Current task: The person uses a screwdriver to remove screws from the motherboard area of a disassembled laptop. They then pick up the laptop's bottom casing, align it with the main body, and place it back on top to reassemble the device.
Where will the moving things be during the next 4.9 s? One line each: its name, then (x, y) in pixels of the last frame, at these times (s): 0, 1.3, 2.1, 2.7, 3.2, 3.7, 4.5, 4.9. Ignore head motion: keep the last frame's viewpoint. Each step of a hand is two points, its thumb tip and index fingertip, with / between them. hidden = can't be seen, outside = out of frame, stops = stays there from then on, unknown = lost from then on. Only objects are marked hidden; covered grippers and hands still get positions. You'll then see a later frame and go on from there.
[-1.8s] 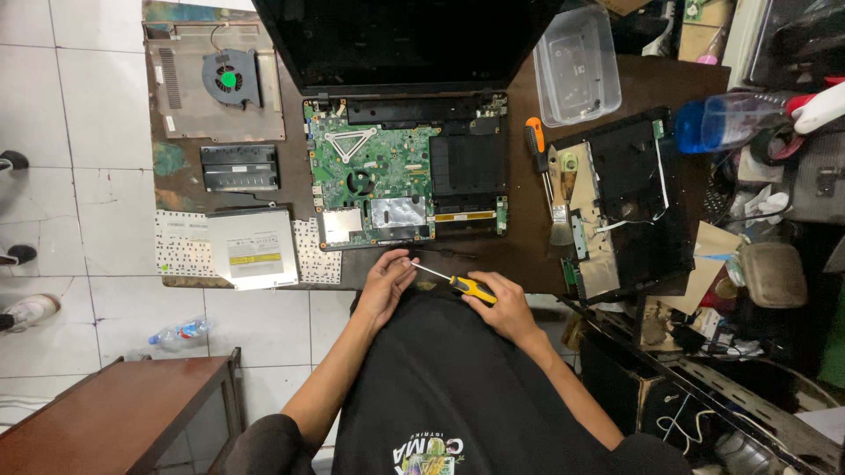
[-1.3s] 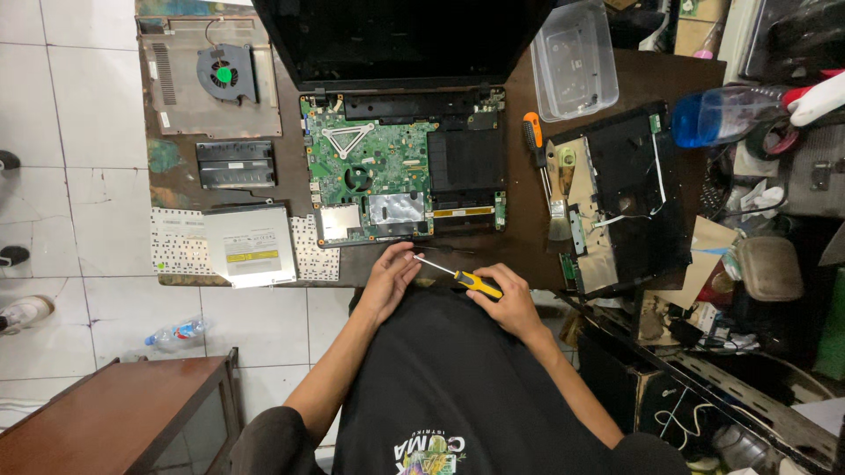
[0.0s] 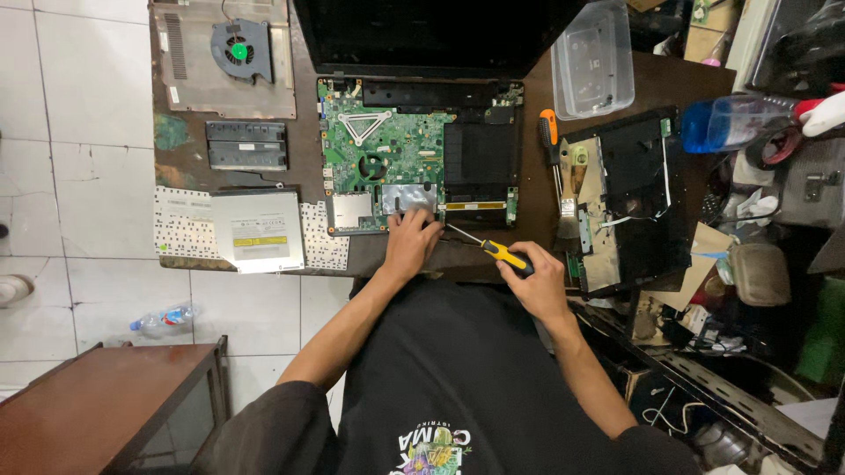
yellow and black screwdriver: (492, 248) (492, 249) (482, 245) (476, 241) (462, 230) (459, 218) stops
left hand: (442, 231)/(439, 231) (439, 229)/(440, 225) (438, 229)/(442, 223) (437, 230)/(442, 224) (440, 234)/(447, 220) (457, 231)/(461, 225) (465, 258)/(482, 192) (457, 241)/(465, 187)
right hand: (499, 264)/(509, 252) (499, 263)/(508, 250) (483, 258)/(490, 247) (474, 251)/(483, 242) (460, 235)/(471, 221) (475, 232)/(459, 224) (453, 228)/(488, 223) (464, 232)/(470, 211)

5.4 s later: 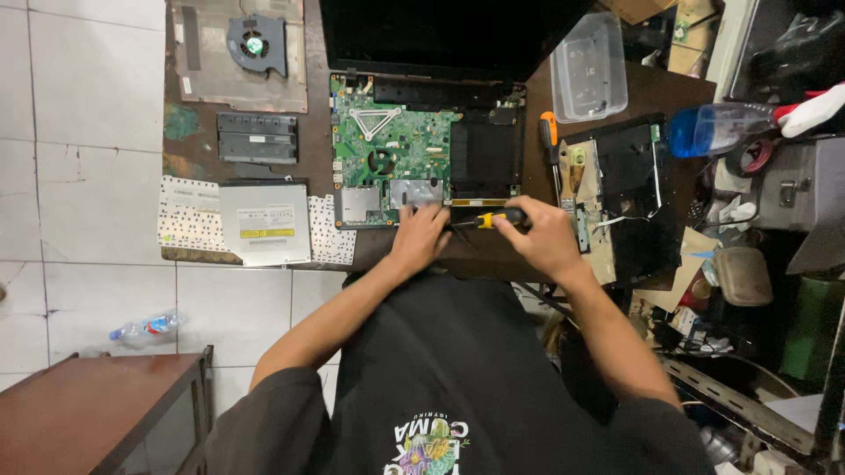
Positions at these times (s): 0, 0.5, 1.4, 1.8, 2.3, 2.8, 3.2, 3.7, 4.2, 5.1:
yellow and black screwdriver: (490, 220) (515, 235) (510, 236) (505, 239) (508, 254) (544, 217) (535, 215) stops
left hand: (448, 236)/(445, 224) (441, 238)/(439, 230) (440, 226)/(442, 236) (439, 226)/(442, 235) (436, 227)/(444, 234) (446, 236)/(449, 241) (438, 225)/(438, 223) (444, 223)/(443, 221) (444, 218)/(446, 216) (445, 225)/(444, 214)
right hand: (496, 219)/(505, 207) (538, 239)/(540, 236) (529, 245)/(532, 239) (507, 258)/(516, 238) (513, 276)/(505, 256) (526, 228)/(546, 209) (519, 231)/(540, 210) stops

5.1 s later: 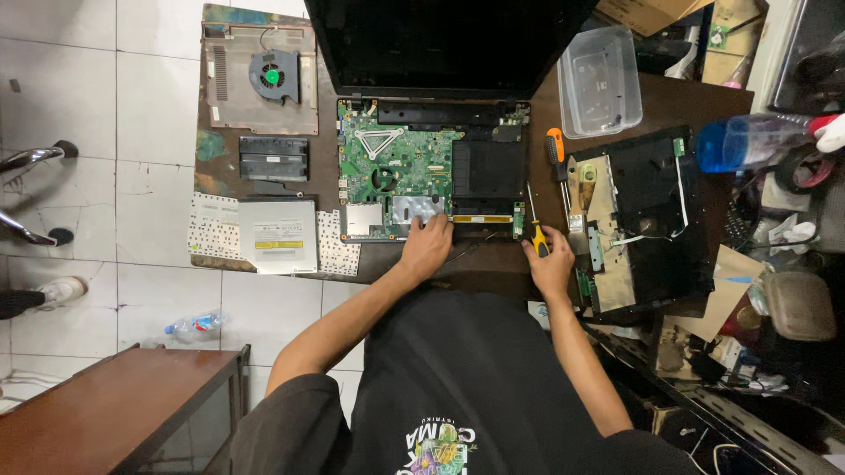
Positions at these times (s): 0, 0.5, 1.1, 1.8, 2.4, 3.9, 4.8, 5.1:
left hand: (448, 240)/(447, 229) (446, 236)/(447, 232) (445, 236)/(448, 233) (448, 232)/(450, 232) (444, 237)/(453, 233) (409, 269)/(411, 259) (410, 268)/(414, 258) (414, 260)/(418, 252)
right hand: (524, 243)/(543, 228) (525, 242)/(543, 228) (525, 243)/(543, 229) (525, 243)/(543, 227) (515, 251)/(544, 229) (447, 241)/(446, 242) (449, 250)/(447, 236) (439, 239)/(443, 237)

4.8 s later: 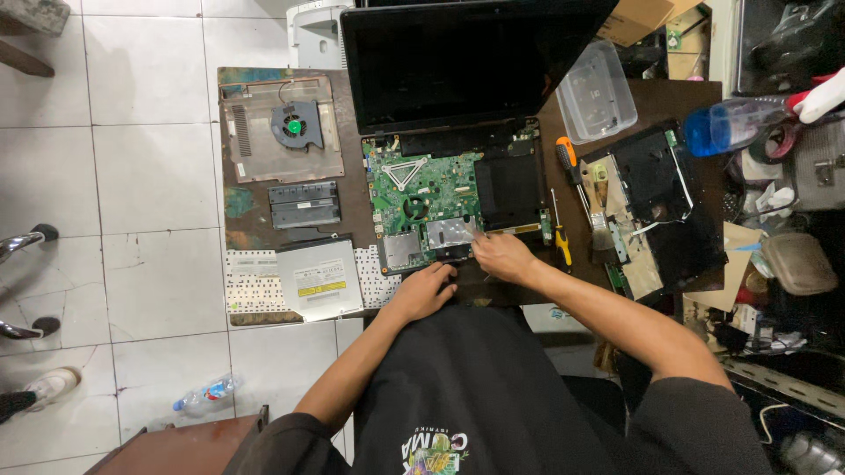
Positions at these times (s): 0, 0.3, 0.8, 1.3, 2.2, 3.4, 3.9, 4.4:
yellow and black screwdriver: (560, 235) (560, 235) (560, 235) (560, 235) (567, 230) (583, 231) stops
left hand: (454, 287)/(454, 277) (458, 278)/(459, 270) (451, 273)/(458, 271) (471, 271)/(473, 273) (487, 254)/(491, 255) (505, 250)/(508, 248) stops
right hand: (484, 264)/(480, 251) (476, 254)/(480, 251) (458, 276)/(460, 274) (486, 270)/(484, 261) (563, 251)/(571, 220) (602, 228)/(597, 219) stops

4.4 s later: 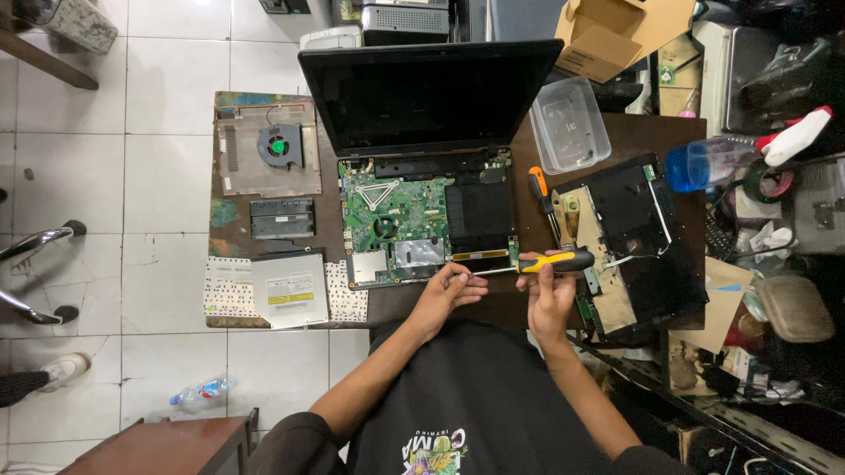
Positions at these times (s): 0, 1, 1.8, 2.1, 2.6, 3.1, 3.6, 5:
yellow and black screwdriver: (533, 265) (507, 268) (507, 268) (504, 267) (502, 268) (483, 281) (471, 299) (471, 293)
left hand: (466, 275)/(471, 274) (454, 275)/(459, 274) (453, 273)/(458, 275) (453, 274)/(457, 275) (452, 280)/(454, 276) (438, 302)/(439, 292) (427, 327)/(433, 319) (436, 288)/(434, 289)
right hand: (548, 263)/(547, 254) (513, 269)/(519, 252) (513, 267)/(518, 251) (510, 267)/(516, 251) (505, 267)/(512, 253) (482, 281)/(487, 270) (466, 303)/(470, 291) (463, 296)/(471, 286)

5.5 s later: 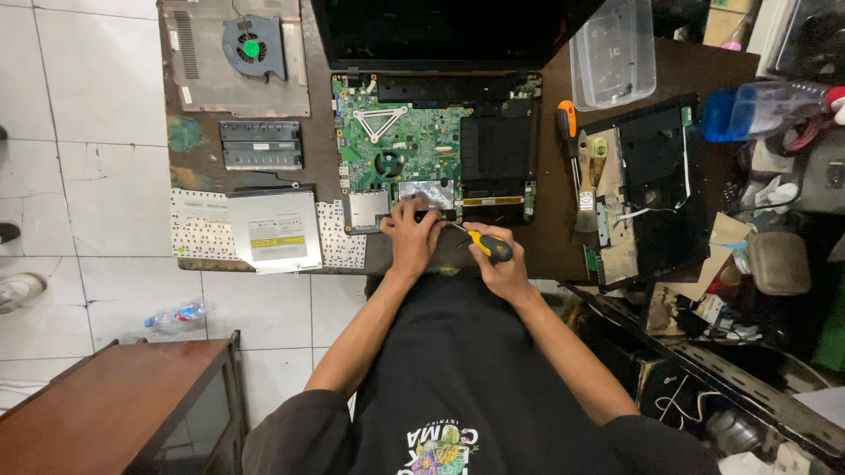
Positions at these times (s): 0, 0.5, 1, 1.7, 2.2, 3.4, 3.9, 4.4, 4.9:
yellow and black screwdriver: (478, 239) (474, 240) (468, 232) (450, 223) (463, 223) (466, 226) (467, 227) (460, 232) (457, 233)
left hand: (442, 220)/(435, 221) (437, 224)/(432, 224) (424, 227)/(432, 220) (446, 227)/(455, 195) (462, 268)/(453, 215) (463, 247)/(470, 198) (462, 256)/(473, 206) (452, 249)/(462, 214) (450, 241)/(465, 219)
right hand: (468, 242)/(478, 234) (463, 244)/(474, 233) (452, 236)/(475, 229) (466, 249)/(451, 225) (456, 240)/(488, 237) (447, 240)/(473, 226) (467, 241)/(483, 226) (478, 243)/(469, 236) (469, 245)/(471, 229)

